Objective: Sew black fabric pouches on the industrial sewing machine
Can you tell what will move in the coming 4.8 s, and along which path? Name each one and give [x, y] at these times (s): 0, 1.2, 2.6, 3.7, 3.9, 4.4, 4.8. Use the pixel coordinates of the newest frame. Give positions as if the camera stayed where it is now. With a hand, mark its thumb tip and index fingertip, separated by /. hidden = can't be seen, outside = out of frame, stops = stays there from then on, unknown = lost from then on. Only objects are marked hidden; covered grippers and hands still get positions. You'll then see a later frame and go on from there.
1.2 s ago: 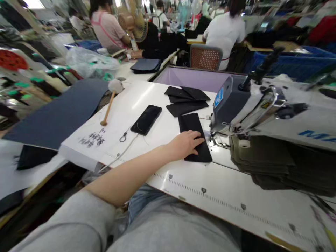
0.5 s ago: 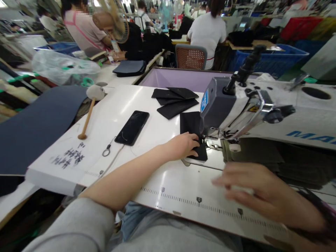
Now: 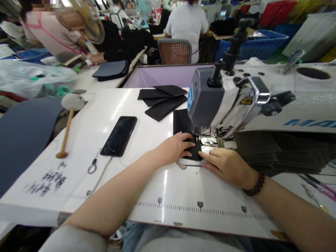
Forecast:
folded black fabric pouch: [186, 133] [187, 134] [183, 122] [176, 124] [167, 139] [169, 153] [170, 155]
left hand: [191, 153]/[194, 145] [192, 157]/[195, 157] [190, 142]/[195, 141] [193, 148]/[193, 145] [196, 159]/[190, 150] [200, 164]/[193, 158] [196, 171]/[196, 168]
right hand: [203, 163]/[200, 155] [204, 167]/[201, 162] [202, 156]/[199, 150] [202, 156]/[199, 150] [203, 156]/[199, 150] [204, 157]/[201, 149] [203, 173]/[204, 170]

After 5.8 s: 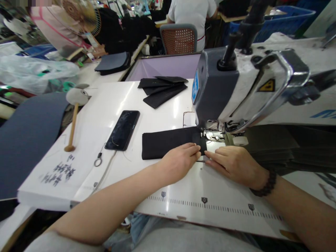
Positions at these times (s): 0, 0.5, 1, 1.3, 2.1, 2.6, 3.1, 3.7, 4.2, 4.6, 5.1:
folded black fabric pouch: [173, 142] [172, 129] [172, 127] [172, 126] [183, 157] [188, 136] [190, 132] [190, 131] [191, 128] [190, 127] [188, 119]
left hand: [196, 160]/[200, 155] [195, 144]/[199, 142] [195, 142]/[198, 139] [185, 136]/[189, 126] [181, 160]/[187, 152] [196, 148]/[197, 137] [198, 143]/[200, 134] [198, 142]/[200, 134] [197, 141]/[199, 135] [200, 153]/[199, 153] [198, 144]/[200, 143]
right hand: [208, 161]/[207, 156] [207, 153]/[204, 144] [207, 154]/[204, 144] [207, 154]/[204, 144] [208, 155]/[205, 147] [208, 160]/[206, 157] [207, 157]/[204, 152] [206, 156]/[203, 150] [206, 155]/[203, 149] [207, 157]/[205, 153] [205, 152]/[202, 143]

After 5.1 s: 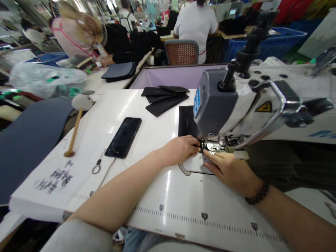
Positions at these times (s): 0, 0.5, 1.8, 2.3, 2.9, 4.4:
folded black fabric pouch: [189, 128] [189, 124] [173, 157] [174, 155] [173, 141] [169, 111]
left hand: [199, 154]/[200, 153] [198, 149]/[199, 149] [204, 169]/[199, 163] [200, 177]/[201, 173] [196, 159]/[200, 156] [181, 134]/[185, 124]
right hand: [206, 163]/[203, 153] [205, 163]/[203, 153] [210, 170]/[207, 166] [208, 177]/[208, 174] [208, 164]/[204, 157] [208, 167]/[203, 158]

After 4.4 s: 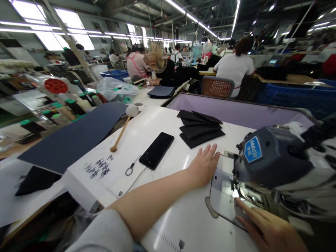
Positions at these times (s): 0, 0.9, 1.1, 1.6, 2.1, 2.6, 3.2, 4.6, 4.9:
olive and black fabric piece: hidden outside outside outside outside outside hidden [207, 240] [204, 229]
left hand: [213, 166]/[218, 156] [207, 197]/[213, 196] [206, 197]/[213, 196] [206, 196]/[211, 195] [206, 197]/[211, 195] [206, 198]/[212, 196] outside [169, 232]/[182, 227] [173, 214]/[175, 221]
right hand: [243, 217]/[235, 202] outside outside outside outside unknown

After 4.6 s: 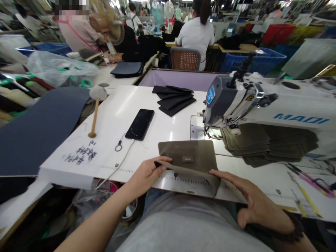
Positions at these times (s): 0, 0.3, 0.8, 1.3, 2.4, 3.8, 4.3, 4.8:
olive and black fabric piece: [189, 162] [187, 159] [192, 155] [194, 160] [198, 161] [193, 157] [194, 159] [190, 158]
left hand: [163, 167]/[172, 164] [164, 158]/[166, 163] [165, 150]/[167, 157] [170, 155]/[174, 146] [162, 166]/[161, 162] [164, 157]/[169, 152] [164, 156]/[168, 151] [164, 153]/[168, 151]
right hand: [228, 215]/[214, 173] [215, 186]/[211, 165] [215, 161]/[211, 154] [218, 166]/[211, 158] [222, 170]/[215, 161] unknown

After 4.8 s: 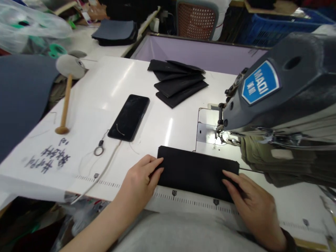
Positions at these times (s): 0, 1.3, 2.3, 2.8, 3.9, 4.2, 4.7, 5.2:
olive and black fabric piece: [196, 173] [197, 171] [197, 171] [196, 170] [208, 129] stops
left hand: [160, 167]/[166, 161] [166, 165]/[165, 161] [204, 185]/[194, 164] [188, 179]/[179, 151] [213, 152]/[214, 136] stops
right hand: [230, 183]/[223, 174] [232, 171]/[223, 169] [211, 182]/[205, 166] [205, 184]/[202, 163] [224, 163]/[218, 152] [224, 161]/[218, 151] stops

